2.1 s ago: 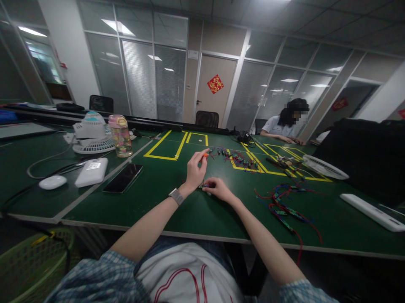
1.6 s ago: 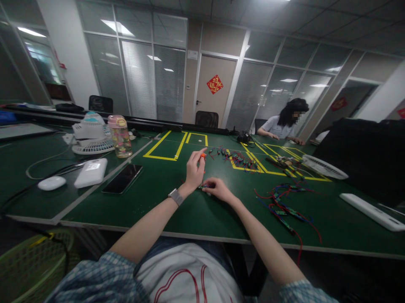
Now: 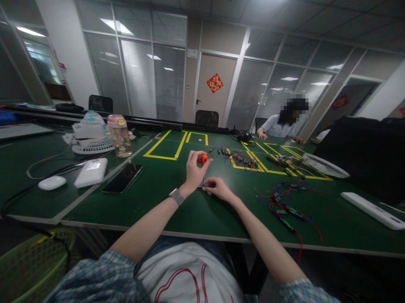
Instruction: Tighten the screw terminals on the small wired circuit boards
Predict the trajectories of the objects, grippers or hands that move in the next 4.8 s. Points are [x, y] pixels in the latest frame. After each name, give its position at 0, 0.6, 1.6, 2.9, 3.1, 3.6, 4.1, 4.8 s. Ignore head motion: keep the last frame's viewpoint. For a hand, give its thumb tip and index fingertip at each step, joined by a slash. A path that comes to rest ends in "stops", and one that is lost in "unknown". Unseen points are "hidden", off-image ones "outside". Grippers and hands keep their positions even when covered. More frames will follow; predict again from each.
left hand: [210, 158]/[206, 155] [204, 156]/[207, 153] [202, 155]/[206, 150] [202, 156]/[208, 150] [206, 157]/[209, 150] [203, 156]/[210, 150] stops

